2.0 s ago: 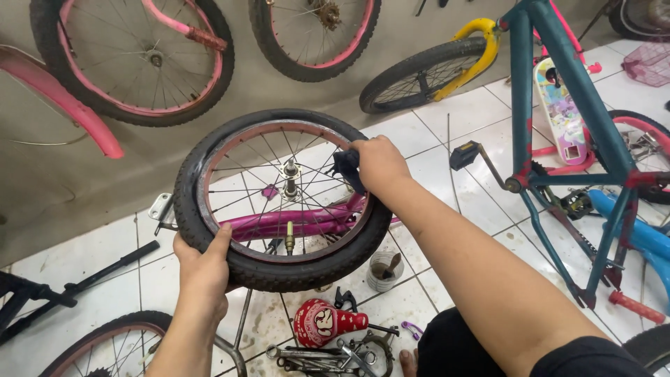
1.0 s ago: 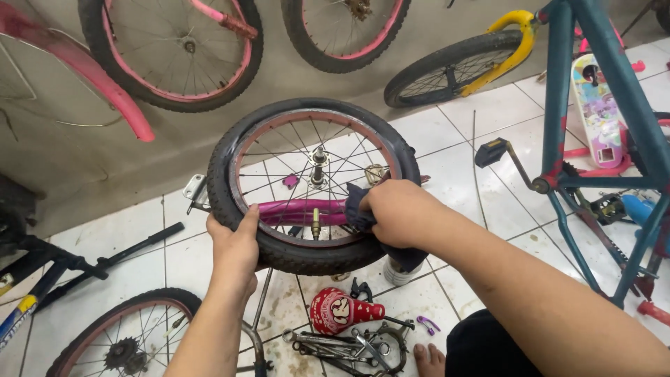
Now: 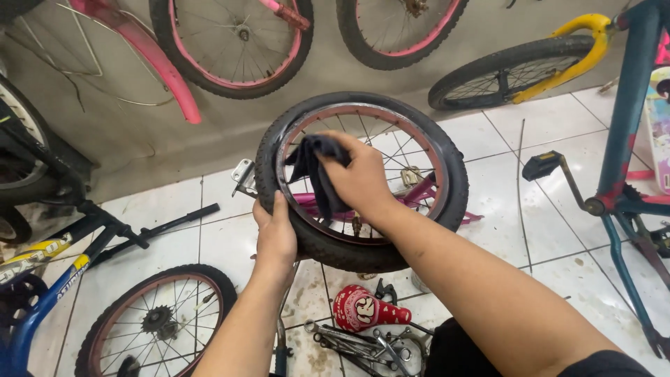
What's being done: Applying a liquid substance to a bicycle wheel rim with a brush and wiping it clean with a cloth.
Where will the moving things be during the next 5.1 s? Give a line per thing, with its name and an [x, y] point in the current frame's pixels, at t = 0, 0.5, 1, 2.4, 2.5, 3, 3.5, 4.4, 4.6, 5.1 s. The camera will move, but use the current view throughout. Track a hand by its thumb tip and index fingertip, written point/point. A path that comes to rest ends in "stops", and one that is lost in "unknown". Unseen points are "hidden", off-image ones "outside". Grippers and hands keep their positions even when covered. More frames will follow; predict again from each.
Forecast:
dark navy cloth: [315, 168] [285, 155] [289, 173] [329, 224] [345, 222] [398, 99] [371, 176] [379, 151] [377, 155] [378, 165]
left hand: [279, 184]/[265, 195] [277, 181]/[265, 190] [270, 192]/[268, 194] [262, 188]/[260, 194] [261, 189]/[259, 194] [265, 190]/[262, 196] [262, 191]/[260, 198] [257, 187]/[258, 198] stops
right hand: [318, 159]/[315, 137] [307, 186]/[273, 165] [309, 207]/[279, 182] [366, 252]/[340, 251] [383, 242]/[365, 244] [415, 131]/[400, 96] [382, 236]/[354, 212] [358, 186]/[358, 165] [369, 179]/[382, 159] [381, 196]/[390, 174]

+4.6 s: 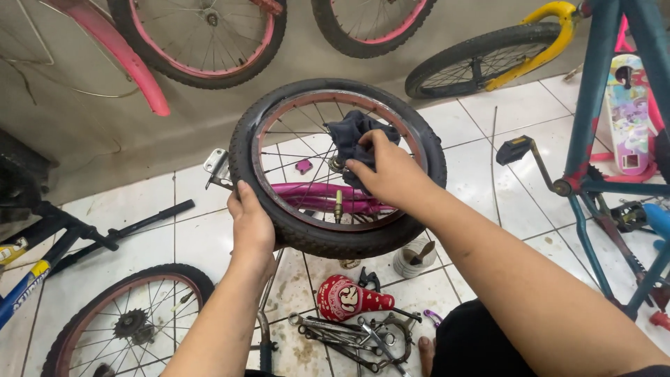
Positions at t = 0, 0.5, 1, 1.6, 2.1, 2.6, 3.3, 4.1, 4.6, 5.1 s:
dark navy cloth: [358, 140] [359, 151] [360, 152] [360, 154] [358, 150] [362, 154] [363, 146] [361, 153] [365, 152] [353, 140]
right hand: [351, 164]/[363, 144] [363, 180]/[372, 159] [361, 178]/[364, 166] [358, 179]/[362, 171] [361, 179]/[362, 158] [370, 195]/[369, 173] [367, 174]/[366, 157] [366, 181]/[367, 162] [380, 182]/[378, 165] [348, 175]/[357, 149]

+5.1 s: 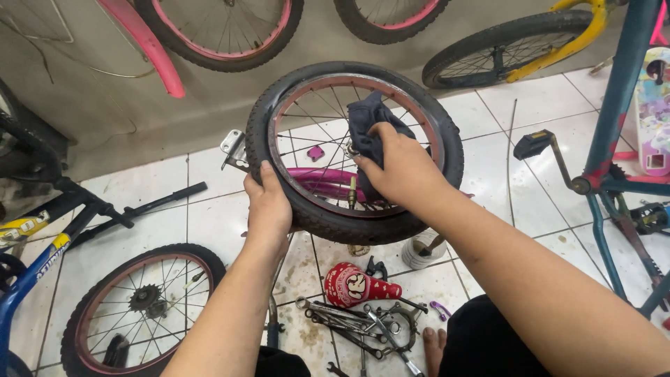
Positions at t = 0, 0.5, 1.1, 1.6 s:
dark navy cloth: [370, 126] [368, 132] [368, 145] [368, 150]
left hand: [267, 155]/[257, 169] [263, 161]/[254, 172] [263, 161]/[255, 173] [261, 168]/[260, 171]
right hand: [364, 161]/[373, 135] [375, 162]/[375, 131] [360, 203]/[360, 165] [366, 201]/[363, 180]

